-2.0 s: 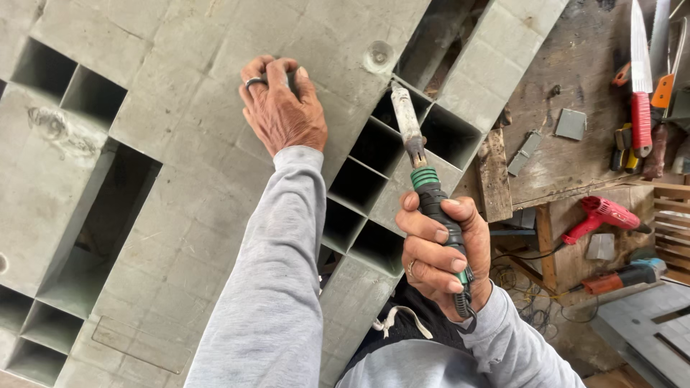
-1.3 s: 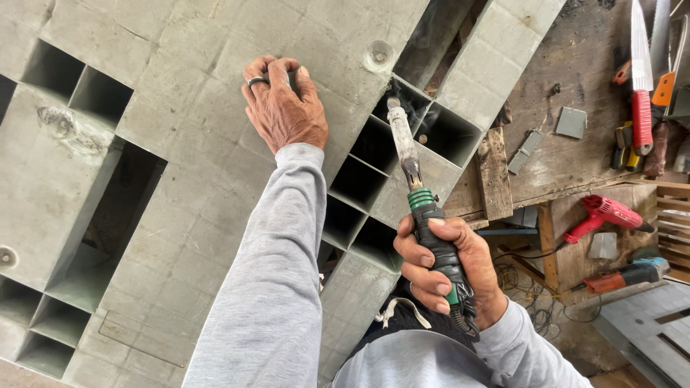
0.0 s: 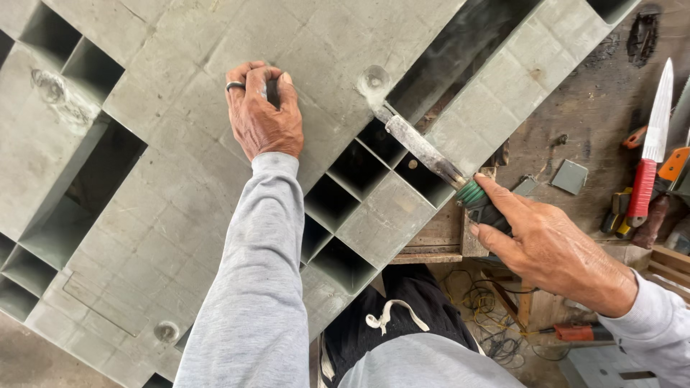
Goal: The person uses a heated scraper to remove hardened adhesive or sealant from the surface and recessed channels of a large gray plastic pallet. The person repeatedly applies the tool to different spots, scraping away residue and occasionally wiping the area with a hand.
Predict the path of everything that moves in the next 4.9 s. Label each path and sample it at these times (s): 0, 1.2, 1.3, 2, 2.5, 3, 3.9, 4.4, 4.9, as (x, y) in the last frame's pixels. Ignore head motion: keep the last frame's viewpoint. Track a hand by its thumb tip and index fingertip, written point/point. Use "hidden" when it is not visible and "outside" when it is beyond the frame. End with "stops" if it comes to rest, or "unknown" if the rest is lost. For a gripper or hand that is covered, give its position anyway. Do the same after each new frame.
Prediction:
heated scraper with green and black handle: (466, 189) (482, 162) (489, 158) (498, 170) (648, 209) (633, 236) (578, 169) (534, 200) (498, 202)
left hand: (287, 79)/(280, 81) (343, 87)/(321, 67) (345, 84)/(325, 64) (354, 93)/(333, 77) (348, 84)/(327, 67) (342, 78)/(322, 66) (341, 81)/(322, 67) (338, 89)/(322, 70) (379, 101)/(369, 79)
right hand: (479, 229)/(481, 172) (529, 156)/(476, 195) (536, 153)/(483, 188) (548, 163)/(490, 200) outside/(683, 237) outside/(689, 247) (612, 150)/(598, 193) (543, 244)/(553, 187) (507, 253)/(524, 200)

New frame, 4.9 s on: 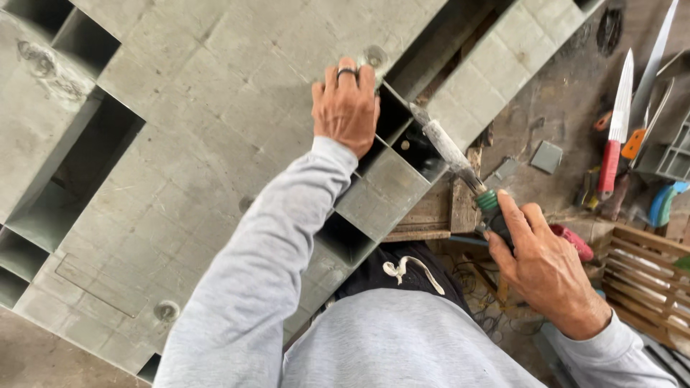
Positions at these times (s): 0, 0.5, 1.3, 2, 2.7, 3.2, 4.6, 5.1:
heated scraper with green and black handle: (482, 194) (487, 182) (480, 190) (380, 317) (332, 317) (402, 293) (262, 267) (249, 244)
large gray plastic pallet: (205, 129) (205, 129) (205, 129) (205, 129) (246, 146) (254, 127) (77, 64) outside
left hand: (373, 96)/(364, 75) (363, 134)/(357, 148) (443, 244)/(433, 235) (189, 366)/(171, 365) (77, 349)/(109, 319) (67, 300)/(84, 267) outside outside
right hand: (488, 239)/(504, 192) (495, 221)/(505, 176) (500, 223)/(488, 191) (403, 357)/(376, 312) (339, 360)/(335, 324) (394, 333)/(397, 298) (268, 315)/(271, 284) (242, 283)/(252, 246)

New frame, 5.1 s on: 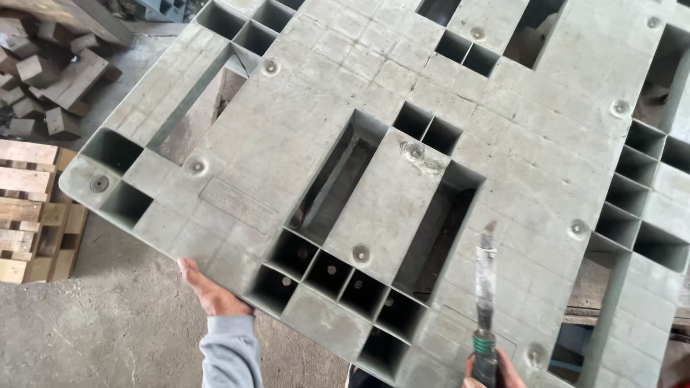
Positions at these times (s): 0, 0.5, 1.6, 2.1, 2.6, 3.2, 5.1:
heated scraper with green and black handle: (485, 329) (486, 331) (462, 314) (461, 287) (469, 268) (483, 247) (522, 222)
large gray plastic pallet: (426, 140) (422, 178) (411, 181) stops
left hand: (177, 271)/(190, 262) (218, 284)/(205, 280) (406, 235)/(397, 214) (374, 164)/(368, 153) (414, 132)/(412, 113) (421, 131)/(418, 113) (421, 160)/(417, 124)
right hand: (468, 367)/(479, 333) (464, 372)/(478, 341) (465, 337)/(456, 335) (454, 319)/(476, 294) (466, 300)/(485, 270) (489, 281)/(497, 250) (540, 229)/(554, 237)

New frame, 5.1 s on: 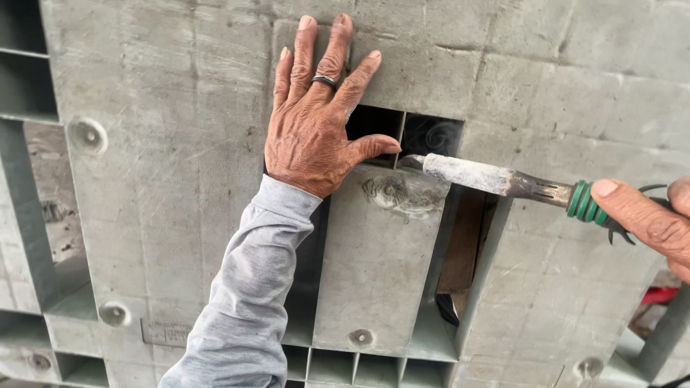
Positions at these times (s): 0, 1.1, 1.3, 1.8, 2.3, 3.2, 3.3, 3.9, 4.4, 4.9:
heated scraper with green and black handle: (571, 197) (604, 257) (608, 260) (622, 260) (627, 257) (626, 213) (632, 213) (633, 232) (633, 233) (678, 234)
left hand: (401, 152)/(377, 56) (405, 159)/(388, 70) (400, 163)/(387, 70) (396, 164)/(385, 68) (395, 164)/(382, 67) (394, 161)/(380, 70) (394, 161)/(382, 72) (389, 160)/(376, 75) (392, 165)/(378, 76) (375, 134)/(354, 67)
right hand: (603, 221)/(624, 233) (633, 250)/(621, 260) (640, 248)/(627, 260) (651, 246)/(638, 263) (652, 238)/(640, 261) (658, 218)/(650, 248) (668, 219)/(658, 247) (680, 236)/(668, 261) (677, 239)/(662, 264) outside/(677, 274)

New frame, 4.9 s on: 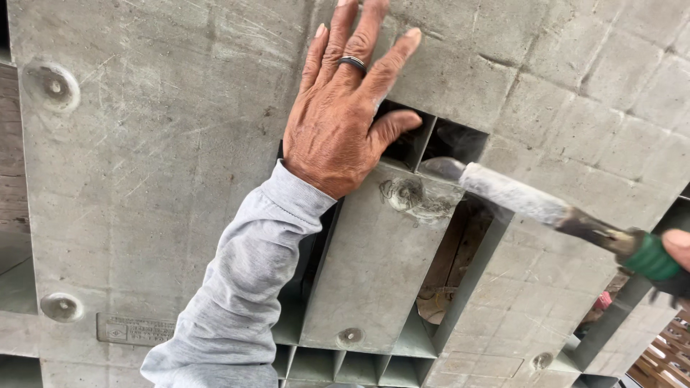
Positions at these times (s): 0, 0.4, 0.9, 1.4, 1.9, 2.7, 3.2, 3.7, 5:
heated scraper with green and black handle: (625, 244) (654, 234) (618, 225) (598, 204) (560, 153) (591, 180) (569, 186) (557, 180) (554, 222)
left hand: (415, 122)/(411, 38) (377, 79)/(379, 25) (393, 114)/(399, 67) (485, 299)/(475, 271) (485, 300)/(480, 282) (427, 81)/(433, 25) (418, 85)/(425, 32) (418, 84)/(428, 26) (412, 66)/(419, 31)
right hand: (639, 258)/(617, 277) (657, 266)/(632, 286) (654, 238)/(628, 260) (630, 188)/(612, 211) (584, 131)/(584, 155) (595, 162)/(592, 179) (598, 174)/(602, 195) (590, 181)/(599, 193) (606, 276)/(578, 211)

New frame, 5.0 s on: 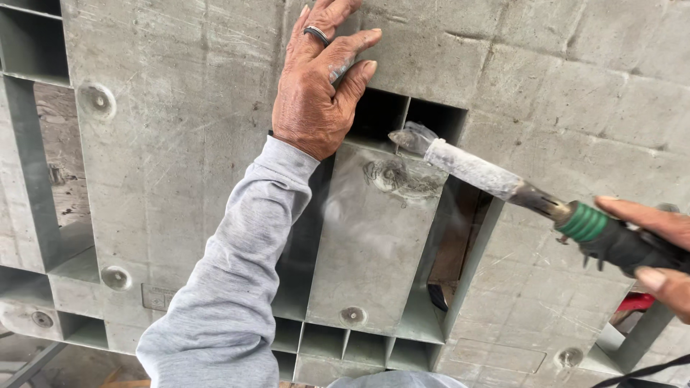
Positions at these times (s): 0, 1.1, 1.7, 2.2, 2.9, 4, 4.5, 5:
heated scraper with green and black handle: (569, 217) (536, 206) (508, 211) (512, 208) (493, 244) (537, 259) (521, 261) (520, 262)
left hand: (375, 65)/(377, 33) (362, 51)/(347, 63) (359, 55)/(368, 37) (356, 112)/(353, 85) (375, 233)/(326, 199) (406, 253)/(384, 214) (421, 262)/(402, 214) (417, 256)/(400, 212)
right hand: (631, 276)/(598, 204) (598, 260)/(569, 209) (555, 266)/(538, 219) (554, 262)/(543, 215) (514, 296)/(513, 236) (550, 317)/(560, 265) (528, 315)/(543, 258) (527, 311)/(542, 256)

